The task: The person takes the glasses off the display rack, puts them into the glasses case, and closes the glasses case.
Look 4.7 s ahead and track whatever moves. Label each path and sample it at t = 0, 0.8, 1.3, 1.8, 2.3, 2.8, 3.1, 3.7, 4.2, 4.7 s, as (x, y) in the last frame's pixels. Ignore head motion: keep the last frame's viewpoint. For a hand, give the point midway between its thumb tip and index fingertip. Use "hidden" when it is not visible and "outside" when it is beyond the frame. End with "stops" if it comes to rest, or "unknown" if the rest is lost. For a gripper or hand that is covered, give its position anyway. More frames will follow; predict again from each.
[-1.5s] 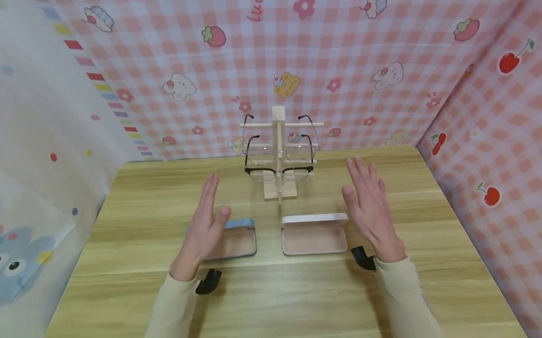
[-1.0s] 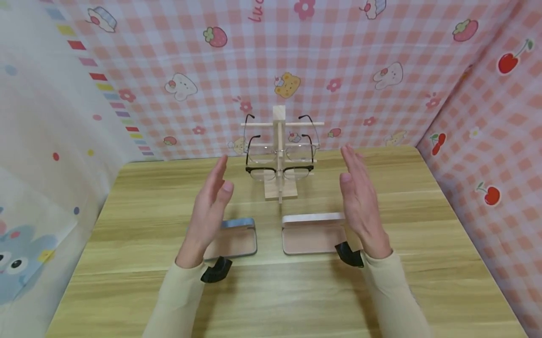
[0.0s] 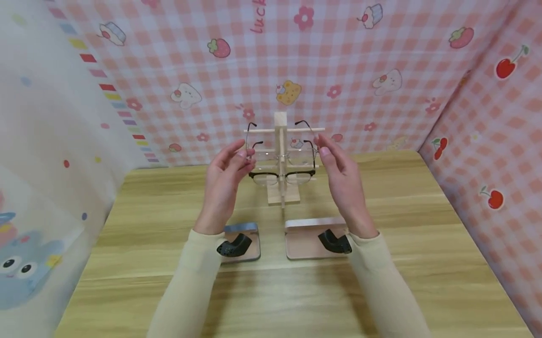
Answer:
thin metal-frame glasses: (282, 156) (282, 156) (283, 166) (288, 177) (291, 183) (292, 187) (292, 191) (290, 194) (287, 199) (290, 204)
left hand: (245, 148) (245, 147) (246, 151) (247, 162) (250, 176) (249, 183) (253, 191) (253, 197) (250, 198) (254, 200)
right hand: (317, 142) (313, 143) (321, 149) (326, 160) (329, 172) (329, 180) (329, 186) (324, 197) (319, 203) (321, 203)

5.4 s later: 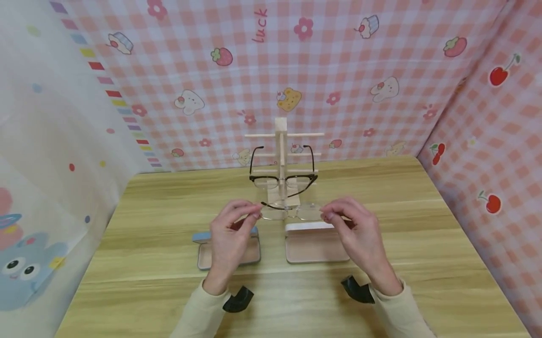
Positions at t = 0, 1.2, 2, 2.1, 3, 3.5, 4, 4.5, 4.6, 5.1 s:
thin metal-frame glasses: (290, 209) (295, 215) (301, 224) (301, 225) (308, 232) (312, 237) (314, 239) (314, 242) stops
left hand: (260, 209) (263, 215) (272, 224) (272, 224) (279, 230) (282, 232) (285, 235) (288, 238) stops
right hand: (321, 211) (323, 212) (329, 218) (329, 219) (333, 230) (337, 233) (338, 236) stops

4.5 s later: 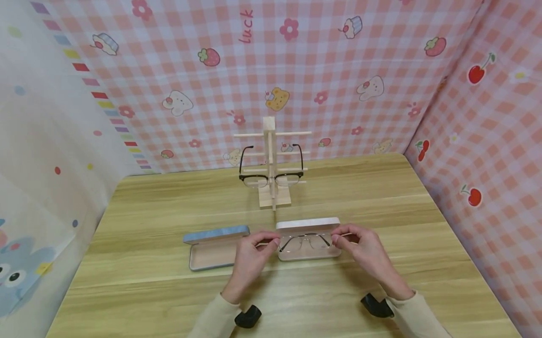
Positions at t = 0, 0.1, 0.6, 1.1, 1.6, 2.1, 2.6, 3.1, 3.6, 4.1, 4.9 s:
left hand: (279, 236) (279, 236) (280, 237) (282, 237) (282, 237) (282, 238) (282, 238) (281, 240) (275, 238) (269, 227) (276, 222)
right hand: (328, 234) (329, 235) (329, 235) (329, 236) (329, 237) (328, 237) (328, 237) (328, 237) (334, 231) (340, 215) (328, 216)

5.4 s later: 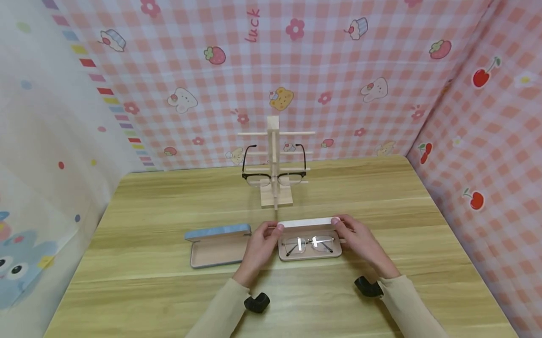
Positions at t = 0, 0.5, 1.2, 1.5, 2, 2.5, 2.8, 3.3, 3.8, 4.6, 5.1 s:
left hand: (280, 222) (280, 224) (282, 232) (282, 235) (282, 240) (283, 243) (283, 245) (281, 241) (268, 228) (228, 193) (230, 175)
right hand: (327, 217) (326, 220) (328, 229) (327, 231) (328, 236) (328, 239) (328, 243) (327, 236) (336, 213) (326, 183) (316, 167)

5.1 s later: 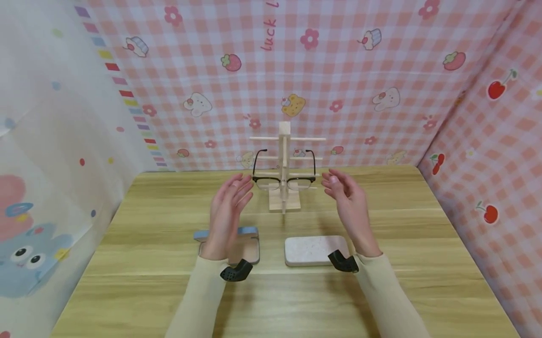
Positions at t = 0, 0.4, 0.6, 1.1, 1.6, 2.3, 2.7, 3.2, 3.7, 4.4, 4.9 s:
black half-rim glasses: (284, 181) (284, 181) (284, 181) (284, 182) (284, 187) (286, 199) (287, 205) (288, 211) (288, 215) stops
left hand: (240, 178) (246, 172) (250, 171) (251, 172) (250, 178) (251, 190) (251, 195) (252, 201) (252, 206) (253, 214) (254, 214)
right hand: (326, 173) (316, 171) (313, 170) (310, 170) (311, 173) (313, 184) (315, 190) (316, 197) (318, 201) (318, 208) (315, 213)

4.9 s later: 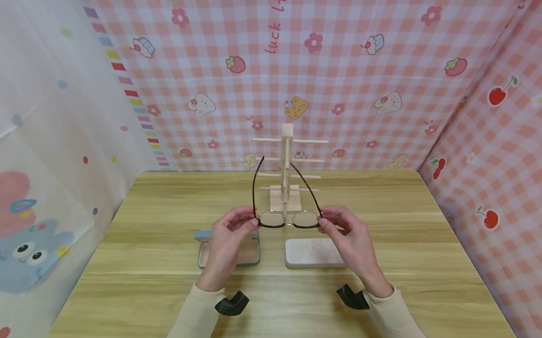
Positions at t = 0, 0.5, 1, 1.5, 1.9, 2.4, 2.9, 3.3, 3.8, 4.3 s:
black half-rim glasses: (289, 220) (290, 219) (289, 219) (287, 220) (286, 220) (284, 221) (283, 222) (281, 223) (281, 225) (275, 229)
left hand: (256, 214) (257, 214) (256, 215) (255, 214) (254, 214) (255, 216) (254, 221) (254, 223) (254, 224) (247, 228)
right hand: (316, 215) (315, 216) (314, 216) (313, 218) (312, 219) (310, 219) (308, 219) (305, 219) (305, 221) (301, 228)

